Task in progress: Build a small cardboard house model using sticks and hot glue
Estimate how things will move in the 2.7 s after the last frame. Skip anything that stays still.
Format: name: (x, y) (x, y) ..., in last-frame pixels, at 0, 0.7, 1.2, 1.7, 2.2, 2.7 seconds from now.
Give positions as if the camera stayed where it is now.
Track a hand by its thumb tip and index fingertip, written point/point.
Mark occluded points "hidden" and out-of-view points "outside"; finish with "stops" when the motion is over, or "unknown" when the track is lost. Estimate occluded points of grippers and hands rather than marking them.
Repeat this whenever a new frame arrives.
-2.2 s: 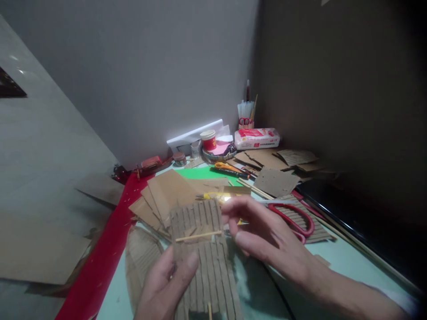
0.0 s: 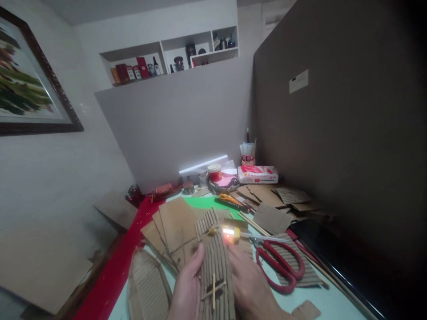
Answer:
corrugated cardboard wall panel with windows: (215, 268) (200, 262) (177, 262) (182, 269) (186, 280) (188, 285)
yellow hot glue gun: (231, 236) (231, 236) (231, 236) (231, 236) (228, 237) (227, 247)
left hand: (207, 241)/(218, 238) (191, 241)/(199, 236) (174, 246)/(174, 242) (179, 250)/(179, 246) (187, 252)/(183, 252) (182, 247)/(186, 253)
right hand: (218, 270)/(199, 258) (224, 270)/(220, 276) (236, 295)/(230, 302) (233, 260)/(248, 270) (233, 251)/(242, 266) (223, 260)/(239, 277)

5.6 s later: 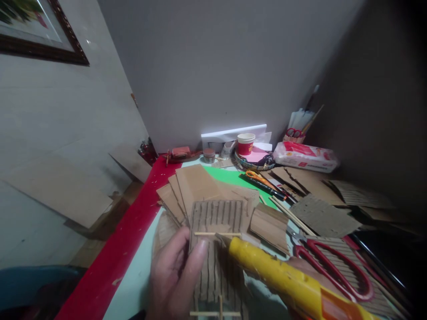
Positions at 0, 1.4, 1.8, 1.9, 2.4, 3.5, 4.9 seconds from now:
corrugated cardboard wall panel with windows: (216, 265) (215, 264) (216, 264) (216, 264) (217, 264) (197, 248) (203, 282)
yellow hot glue gun: hidden hidden hidden hidden (327, 260) (265, 220) (265, 220)
left hand: (209, 234)/(208, 237) (210, 234)/(208, 236) (210, 234)/(208, 234) (210, 233)/(208, 233) (209, 229)/(209, 221) (190, 222)/(187, 224) (192, 244)/(190, 237)

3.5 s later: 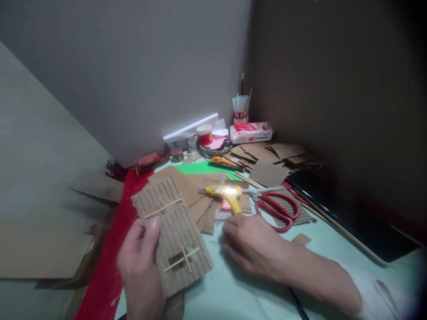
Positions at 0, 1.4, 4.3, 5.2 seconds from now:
corrugated cardboard wall panel with windows: (173, 236) (179, 256) hidden (210, 256)
short wooden stick: hidden (191, 221) hidden (206, 233)
left hand: (161, 217)/(161, 221) (164, 233)/(163, 229) unknown
right hand: (232, 240)/(234, 241) (195, 223)/(196, 229) (202, 233)/(193, 236) (200, 213)/(202, 207)

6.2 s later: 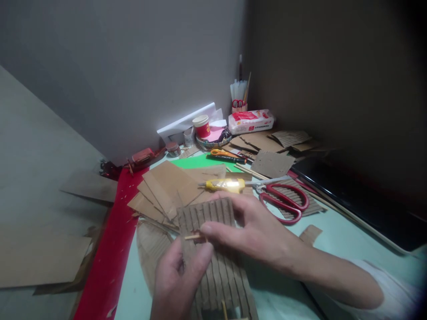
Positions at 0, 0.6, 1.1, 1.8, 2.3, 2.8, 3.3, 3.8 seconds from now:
corrugated cardboard wall panel with windows: (215, 268) (211, 267) (196, 259) (212, 198) (221, 207) (218, 213) (215, 264) (219, 253)
short wooden stick: (204, 235) (200, 231) (184, 224) (212, 169) (215, 175) (216, 184) hidden hidden
left hand: (210, 234)/(204, 224) (205, 230)/(201, 219) (190, 222)/(179, 208) (154, 222)/(146, 216) unknown
right hand: (199, 224)/(198, 219) (203, 209)/(200, 202) (189, 238)/(208, 232) (220, 174)/(228, 185) (232, 182)/(224, 179) (237, 207)/(219, 186) (235, 237)/(217, 232) (236, 229)/(228, 226)

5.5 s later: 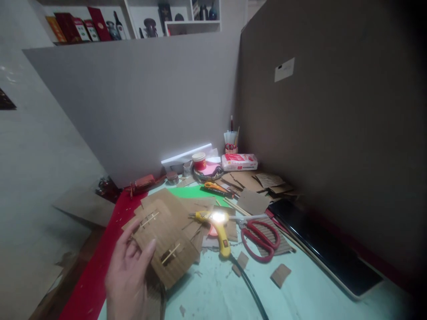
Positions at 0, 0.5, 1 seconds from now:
short wooden stick: (148, 220) (151, 219) (158, 220)
left hand: (155, 231)/(138, 218) (156, 235)/(140, 220) (161, 239)/(146, 221)

